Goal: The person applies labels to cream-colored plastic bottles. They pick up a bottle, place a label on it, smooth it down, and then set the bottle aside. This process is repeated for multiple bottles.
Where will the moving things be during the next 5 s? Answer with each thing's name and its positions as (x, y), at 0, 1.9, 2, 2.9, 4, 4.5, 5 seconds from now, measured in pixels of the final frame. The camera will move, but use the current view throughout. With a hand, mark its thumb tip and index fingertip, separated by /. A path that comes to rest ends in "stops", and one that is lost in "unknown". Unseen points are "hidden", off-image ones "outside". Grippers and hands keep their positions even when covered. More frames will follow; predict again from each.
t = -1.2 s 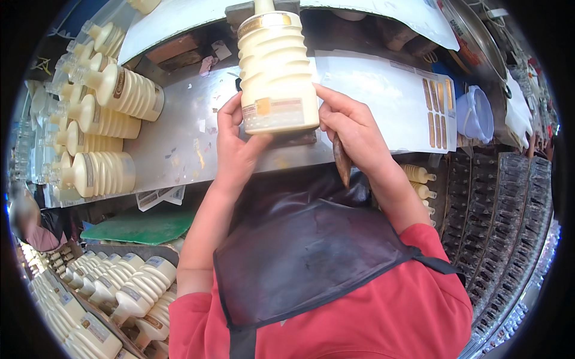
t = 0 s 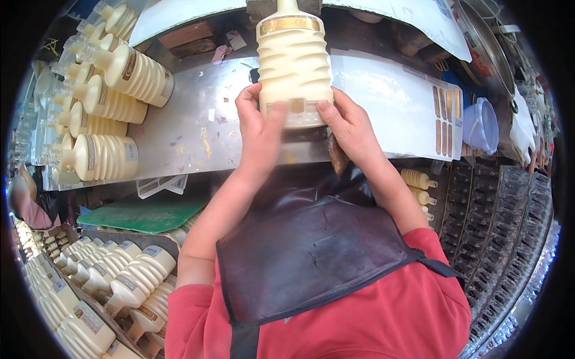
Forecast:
brown flat scraper: (337, 154) (330, 112) (337, 101) (293, 121) (341, 166) (334, 156) (319, 115)
left hand: (282, 101)/(260, 86) (289, 119)/(260, 84) (290, 121)/(261, 84) (296, 121)/(268, 83) (282, 124)/(249, 84) (265, 103)/(254, 76) (276, 98)/(257, 76)
right hand: (320, 102)/(315, 97) (344, 108)/(343, 92) (345, 105)/(344, 89) (305, 125)/(299, 110) (338, 126)/(321, 96) (314, 105)/(310, 92) (327, 108)/(332, 94)

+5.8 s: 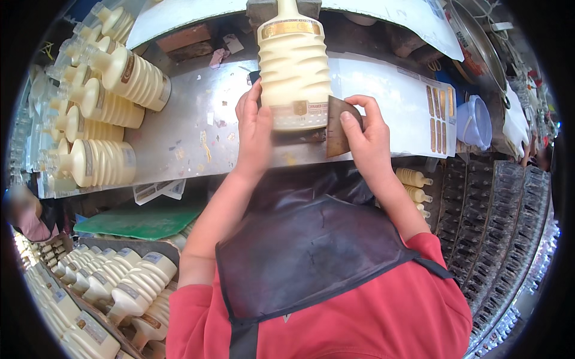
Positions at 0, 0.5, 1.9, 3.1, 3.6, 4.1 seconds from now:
cream ribbed bottle: (294, 72) (300, 66) (284, 74) outside outside outside
brown flat scraper: (341, 127) (313, 129) (343, 117) (455, 156) hidden hidden
left hand: (274, 111)/(260, 83) (301, 123)/(282, 81) (264, 10)/(276, 13) unknown
right hand: (344, 116)/(347, 104) (324, 121)/(327, 106) (342, 123)/(344, 107) (462, 156)/(463, 142) (438, 230)/(431, 233) (404, 236)/(404, 243)

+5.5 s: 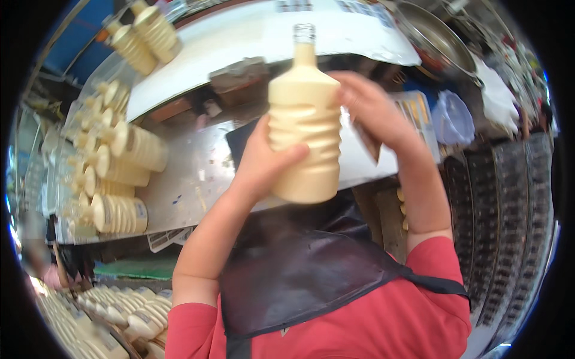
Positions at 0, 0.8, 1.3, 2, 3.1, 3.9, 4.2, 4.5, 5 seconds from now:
cream ribbed bottle: (305, 130) (247, 122) (243, 121) (244, 117) (250, 122) stops
brown flat scraper: (368, 141) (345, 176) (356, 185) (375, 199) (283, 117) (295, 111) (285, 119) stops
gold strip label: (410, 147) (410, 147) (407, 150) (354, 150) (239, 89) stops
left hand: (310, 147)/(290, 113) (242, 140)/(217, 116) (235, 136)/(215, 117) (319, 165)/(314, 146) (225, 95)/(219, 93) (231, 85)/(225, 86) (239, 84)/(230, 87) stops
right hand: (332, 90)/(327, 78) (344, 146)/(345, 142) (402, 179)/(405, 163) (363, 164)/(352, 157) (262, 78)/(267, 86) (270, 74)/(265, 76) (257, 80)/(255, 79) stops

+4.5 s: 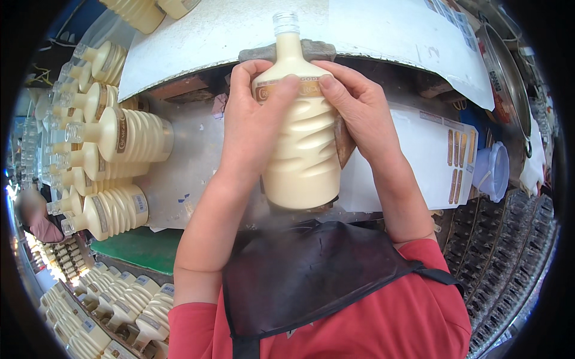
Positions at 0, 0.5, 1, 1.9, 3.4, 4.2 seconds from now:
brown flat scraper: (344, 142) (344, 141) (359, 99) (342, 132) (346, 136) (345, 141)
left hand: (294, 77)/(271, 69) (294, 78)/(270, 69) (293, 78)/(269, 69) (260, 73)/(275, 70) (243, 74)/(280, 72) (243, 81)/(280, 74)
right hand: (321, 76)/(310, 68) (325, 75)/(311, 64) (367, 59)/(340, 55) (323, 71)/(309, 71) (327, 79)/(316, 72) (322, 84)/(319, 73)

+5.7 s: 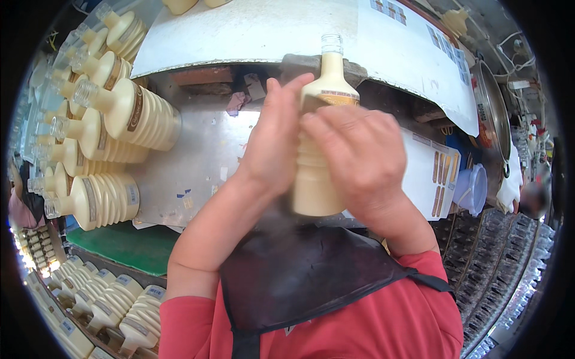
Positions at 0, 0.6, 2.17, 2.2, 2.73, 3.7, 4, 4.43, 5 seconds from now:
cream ribbed bottle: (322, 144) (317, 143) (320, 143) (320, 143) (319, 143) (324, 149) (327, 147) (319, 145) (327, 158)
brown flat scraper: (314, 106) (351, 104) (382, 104) (384, 100) (359, 99) (318, 106) (362, 76) (366, 94) (320, 57)
gold strip label: (337, 99) (318, 99) (323, 102) (322, 102) (319, 104) (325, 103) (326, 103) (323, 107) (323, 107)
left hand: (264, 79)/(316, 79) (314, 89)/(304, 81) (298, 84)/(303, 81) (299, 85)/(304, 82) (281, 83)/(307, 79) (249, 81)/(314, 81) (290, 85)/(314, 81) (297, 92)/(307, 85) (295, 78)/(329, 80)
right hand: (329, 140)/(319, 117) (360, 95)/(363, 79) (394, 88)/(375, 81) (390, 89)/(376, 78) (358, 114)/(363, 99) (330, 125)/(324, 113) (360, 73)/(369, 55) (372, 89)/(378, 76) (330, 74)/(334, 50)

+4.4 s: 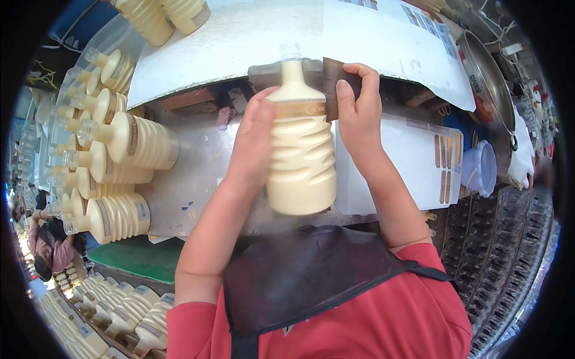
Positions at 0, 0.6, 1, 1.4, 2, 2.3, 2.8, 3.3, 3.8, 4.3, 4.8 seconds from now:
cream ribbed bottle: (300, 146) (302, 157) (304, 150) (300, 147) (302, 183) (299, 147) (294, 147) (293, 151) (295, 149) stops
brown flat scraper: (338, 88) (275, 63) (293, 78) (337, 85) (254, 79) (329, 88) (411, 74) (423, 53) (422, 101) (409, 111) (354, 216)
gold strip label: (297, 109) (298, 109) (298, 109) (298, 109) (296, 110) (294, 110) (286, 110) (287, 118) (291, 112) (289, 104) (295, 102)
grey and gold rectangular label: hidden hidden hidden hidden (417, 14) (417, 14) (417, 14) (411, 17) (408, 45) (414, 56) (317, 178)
left hand: (267, 99)/(280, 91) (253, 89)/(295, 82) (275, 94)/(287, 84) (262, 98)/(281, 87) (244, 94)/(283, 83) (263, 97)/(282, 88) (284, 138)/(269, 107) (290, 153)/(263, 110) (297, 147)/(267, 106) (287, 167)/(253, 130) (307, 213)/(260, 148)
right hand: (342, 82)/(347, 67) (287, 77)/(288, 53) (308, 71)/(307, 52) (342, 79)/(346, 63) (264, 87)/(271, 73) (338, 85)/(343, 67) (414, 51)/(406, 52) (421, 31)/(419, 24) (420, 63)/(415, 58) (413, 79)/(410, 66) (345, 179)/(329, 176)

